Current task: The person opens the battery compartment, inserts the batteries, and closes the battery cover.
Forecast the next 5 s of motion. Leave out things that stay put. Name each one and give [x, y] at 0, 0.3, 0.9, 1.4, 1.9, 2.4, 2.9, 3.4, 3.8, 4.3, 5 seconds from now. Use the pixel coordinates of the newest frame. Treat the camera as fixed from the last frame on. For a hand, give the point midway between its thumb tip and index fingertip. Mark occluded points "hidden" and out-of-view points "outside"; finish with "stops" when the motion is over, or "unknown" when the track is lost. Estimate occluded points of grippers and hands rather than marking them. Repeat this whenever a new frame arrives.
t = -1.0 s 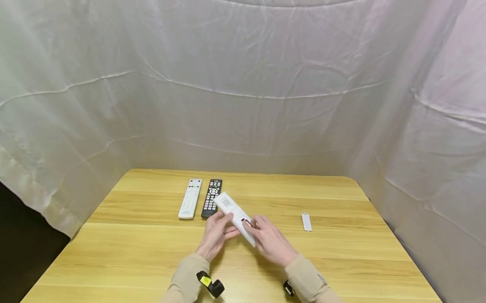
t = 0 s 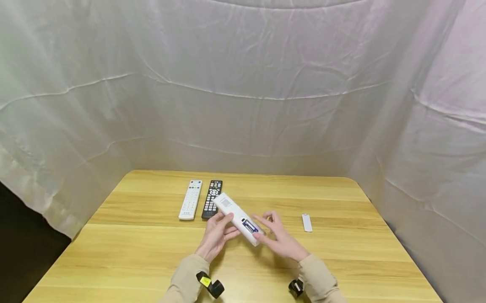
white battery cover: [307, 223] [307, 223] [307, 223] [307, 223] [305, 220] [304, 220] [305, 219] [302, 217] [291, 216] [269, 216] [256, 223]
right hand: [255, 225] [266, 218] [283, 212] [303, 214] [305, 216] [305, 216] [305, 217] [303, 216] [290, 213] [269, 215] [252, 221]

